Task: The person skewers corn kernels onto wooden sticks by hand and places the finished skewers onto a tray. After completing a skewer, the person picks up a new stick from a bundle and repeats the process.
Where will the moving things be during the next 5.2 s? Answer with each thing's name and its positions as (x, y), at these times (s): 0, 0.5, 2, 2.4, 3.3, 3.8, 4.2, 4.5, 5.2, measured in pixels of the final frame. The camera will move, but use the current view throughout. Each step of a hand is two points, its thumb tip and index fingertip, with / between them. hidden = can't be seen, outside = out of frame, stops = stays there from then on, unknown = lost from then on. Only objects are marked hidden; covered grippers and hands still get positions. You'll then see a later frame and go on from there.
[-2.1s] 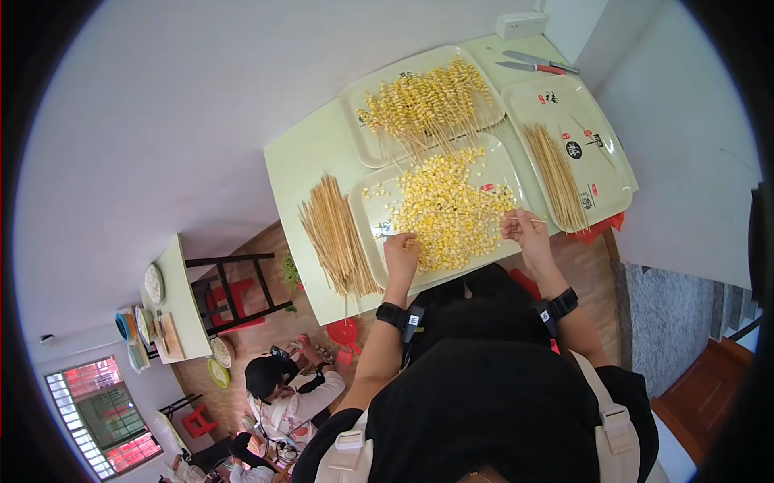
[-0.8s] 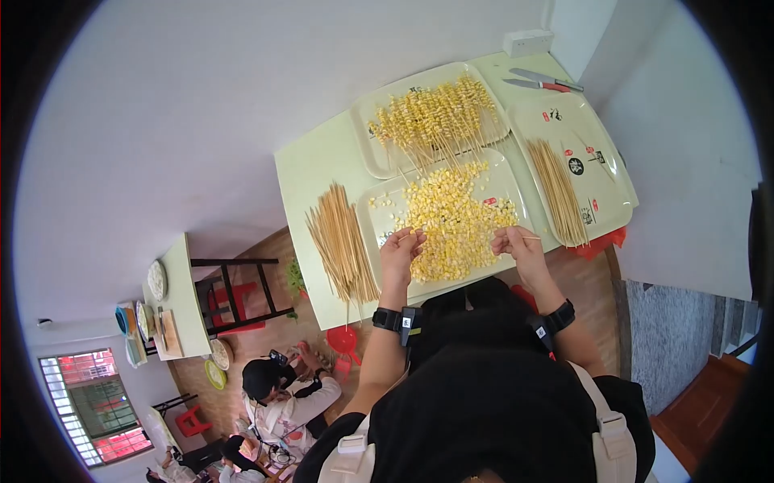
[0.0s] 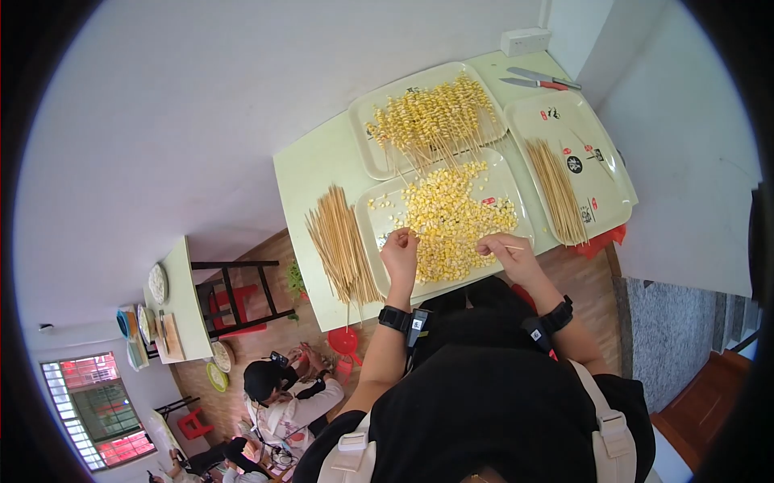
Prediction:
wooden skewer with corn: (490, 244) (482, 244) (515, 232) (509, 235) (501, 234) (496, 234) (477, 228) stops
left hand: (410, 235)/(407, 231) (422, 234)/(419, 228) (407, 252)/(404, 248) (410, 242)/(408, 237) (433, 245)/(431, 241) (400, 242)/(402, 241) (391, 246)/(390, 246) stops
right hand: (492, 243)/(482, 244) (483, 242)/(472, 242) (526, 225)/(512, 230) (517, 227)/(504, 233) unknown

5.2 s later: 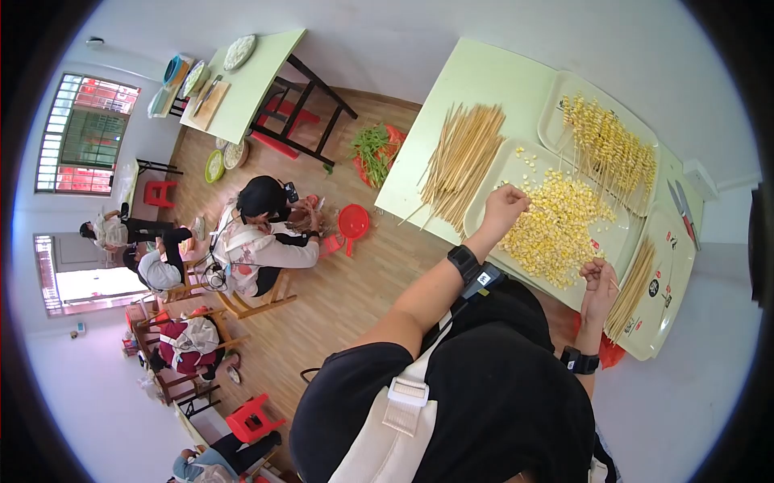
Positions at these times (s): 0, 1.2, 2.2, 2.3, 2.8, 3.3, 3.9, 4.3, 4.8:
wooden skewer with corn: (597, 263) (609, 276) (606, 288) (605, 283) (596, 260) (588, 258) (604, 268) stops
left hand: (528, 200)/(524, 199) (553, 215)/(549, 212) (545, 212)/(543, 209) (543, 207)/(542, 204) (522, 197)/(520, 192) (526, 201)/(524, 197) (527, 232)/(528, 224) (526, 228)/(527, 223) (537, 232)/(540, 224)
right hand: (608, 266)/(597, 260) (618, 280)/(606, 270) (616, 289)/(604, 282) (614, 283)/(602, 276) (601, 262)/(588, 255) (592, 259)/(581, 251) (613, 265)/(602, 259) stops

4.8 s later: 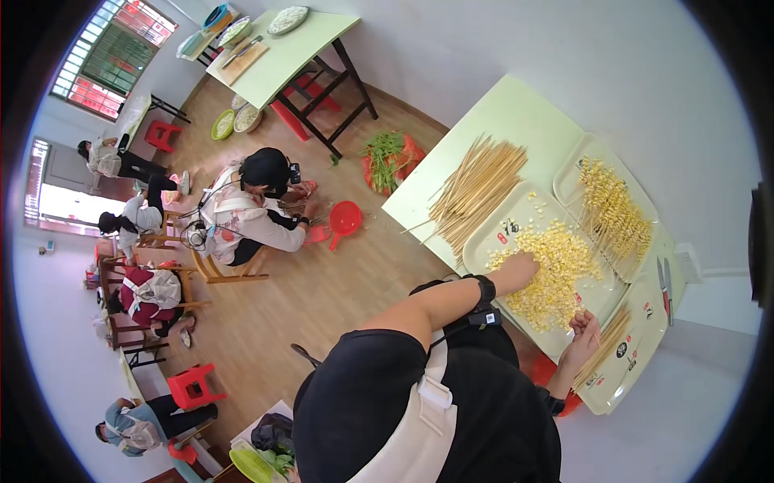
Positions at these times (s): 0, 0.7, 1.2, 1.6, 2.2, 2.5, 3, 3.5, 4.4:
wooden skewer with corn: (585, 319) (589, 329) (600, 327) (597, 350) (594, 331) (591, 324) (592, 338) (590, 344) (578, 325)
left hand: (530, 274)/(534, 267) (531, 273)/(535, 269) (525, 257)/(529, 249) (537, 265)/(542, 264) (551, 252)/(548, 250) (547, 246)/(545, 242) (556, 255)/(553, 250) (559, 258)/(558, 253) (549, 253)/(550, 247)
right hand: (595, 320)/(585, 313) (601, 328)/(591, 320) (608, 333)/(601, 324) (604, 350)/(596, 340) (604, 332)/(595, 323) (604, 327)/(594, 318) (600, 341)/(590, 331) (596, 343)/(586, 334) (586, 327)/(575, 317)

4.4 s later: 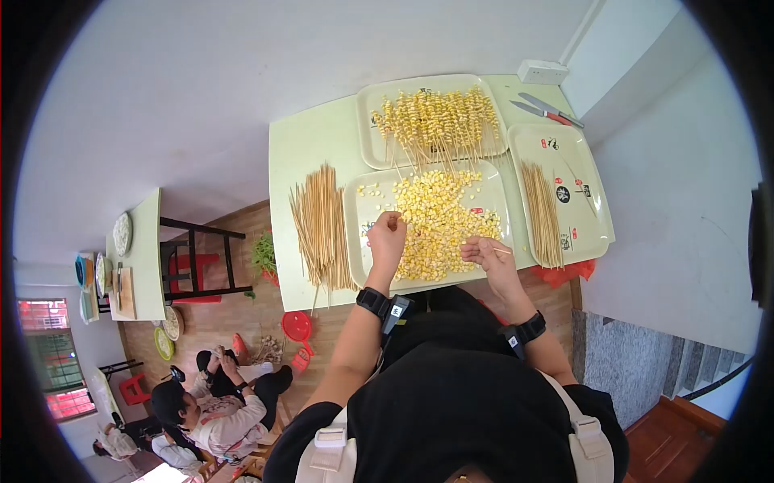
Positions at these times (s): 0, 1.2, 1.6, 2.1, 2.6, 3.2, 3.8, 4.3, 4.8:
wooden skewer with corn: (478, 245) (473, 251) (456, 237) (451, 237) (482, 230) (506, 247) (489, 239) (498, 248) (506, 257)
left hand: (401, 222)/(398, 216) (400, 211)/(411, 209) (381, 213)/(386, 210) (376, 217)/(377, 213) (387, 220)/(391, 219) (397, 236)/(397, 231) (393, 231)/(390, 229) (387, 238)/(387, 232) (395, 239)/(394, 236)
right hand: (485, 240)/(470, 241) (478, 249)/(467, 243) (465, 232)/(451, 228) (460, 231)/(446, 228) (497, 228)/(483, 226) (521, 246)/(507, 242) (505, 235)/(490, 236) unknown

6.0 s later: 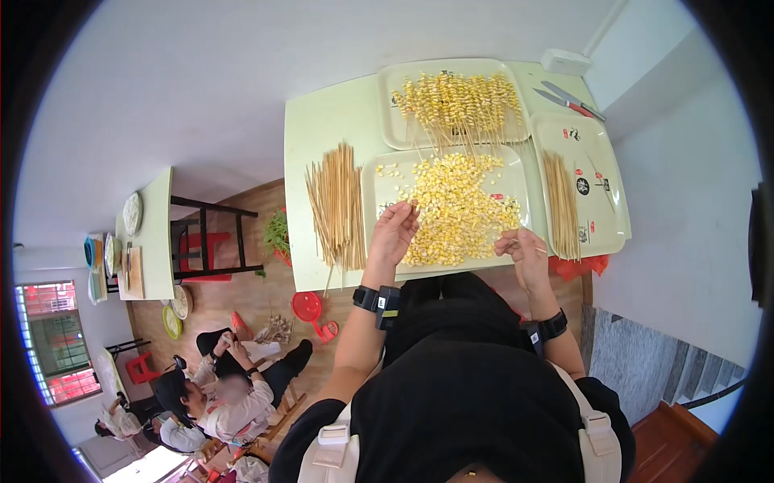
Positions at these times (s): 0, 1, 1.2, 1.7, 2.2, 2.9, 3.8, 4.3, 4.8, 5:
wooden skewer with corn: (510, 239) (530, 238) (525, 235) (523, 233) (516, 233) (511, 233) (496, 153) (478, 138) (472, 124) (479, 127)
left hand: (404, 207)/(406, 203) (400, 238)/(397, 231) (407, 239)/(403, 232) (414, 234)/(410, 230) (414, 204)/(412, 200) (414, 205)/(413, 203) (387, 224)/(383, 220) (417, 139)/(404, 126) (457, 128)/(438, 106) (457, 131)/(436, 110)
right hand: (524, 230)/(506, 235) (546, 235)/(529, 235) (542, 232)/(525, 233) (538, 228)/(521, 230) (530, 227)/(512, 231) (523, 227)/(506, 231) (489, 164)/(496, 155) (479, 165)/(487, 157) (476, 152)/(479, 142) (483, 153)/(488, 144)

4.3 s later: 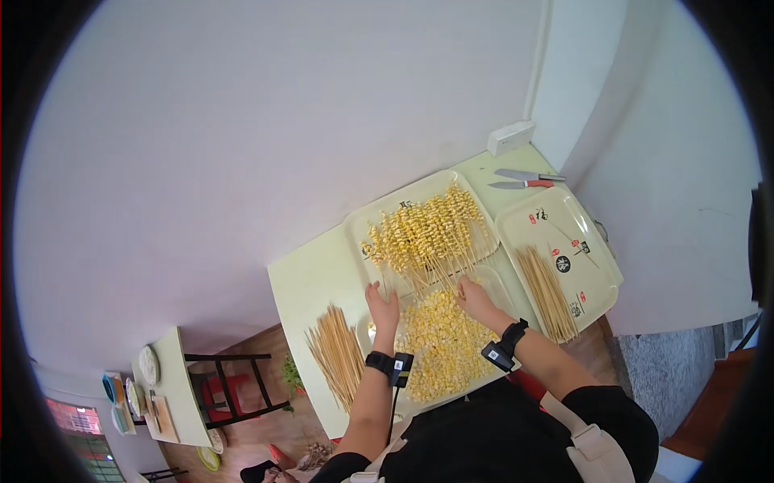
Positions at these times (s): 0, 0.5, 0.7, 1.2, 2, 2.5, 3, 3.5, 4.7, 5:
wooden skewer with corn: (450, 273) (440, 259) (447, 263) hidden hidden hidden hidden hidden hidden hidden
wooden skewer: hidden hidden hidden (562, 285) (567, 299) (569, 324) (565, 336) (524, 347) (469, 366) (499, 336)
left hand: (394, 293)/(379, 282) (428, 268)/(405, 251) (428, 271)/(404, 255) (394, 324)/(384, 316) (445, 359)/(443, 351) (440, 355)/(439, 353) (453, 345)/(450, 343) (416, 354)/(419, 348) (430, 355)/(428, 349) (427, 351)/(423, 344)
right hand: (458, 298)/(463, 289) (452, 285)/(452, 276) (458, 288)/(460, 277) (563, 289)/(564, 287) (568, 293)/(567, 286) (575, 315)/(569, 318) (574, 330)/(564, 333) (508, 347)/(497, 347) (454, 366)/(447, 361) (483, 337)/(475, 335)

